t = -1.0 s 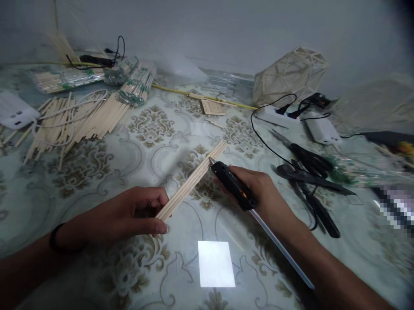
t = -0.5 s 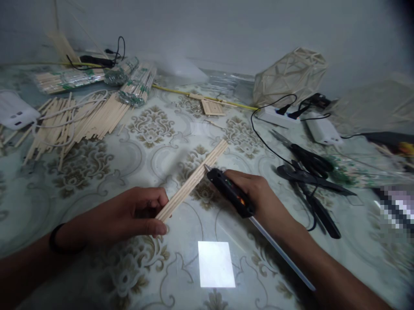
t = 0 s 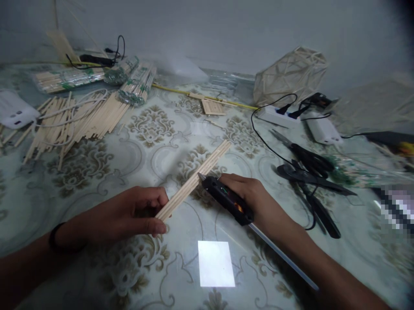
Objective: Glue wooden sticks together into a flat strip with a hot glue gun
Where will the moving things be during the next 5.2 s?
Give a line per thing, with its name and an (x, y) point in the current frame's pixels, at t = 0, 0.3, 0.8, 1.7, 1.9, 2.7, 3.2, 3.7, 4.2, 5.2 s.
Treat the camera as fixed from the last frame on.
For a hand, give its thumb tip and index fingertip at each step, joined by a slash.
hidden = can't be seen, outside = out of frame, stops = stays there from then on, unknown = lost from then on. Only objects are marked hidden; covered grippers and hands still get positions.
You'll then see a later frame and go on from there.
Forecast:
black hot glue gun: (227, 199) (234, 191) (226, 198) (225, 198) (230, 193) (222, 210) (222, 210) (222, 209) stops
right hand: (215, 195)/(227, 205) (217, 190)/(228, 198) (214, 194)/(228, 206) (212, 195)/(224, 205) (215, 192)/(226, 200) (206, 204)/(217, 214) (207, 204)/(217, 213) (207, 203)/(218, 214) (208, 202)/(220, 213) (208, 200)/(221, 212)

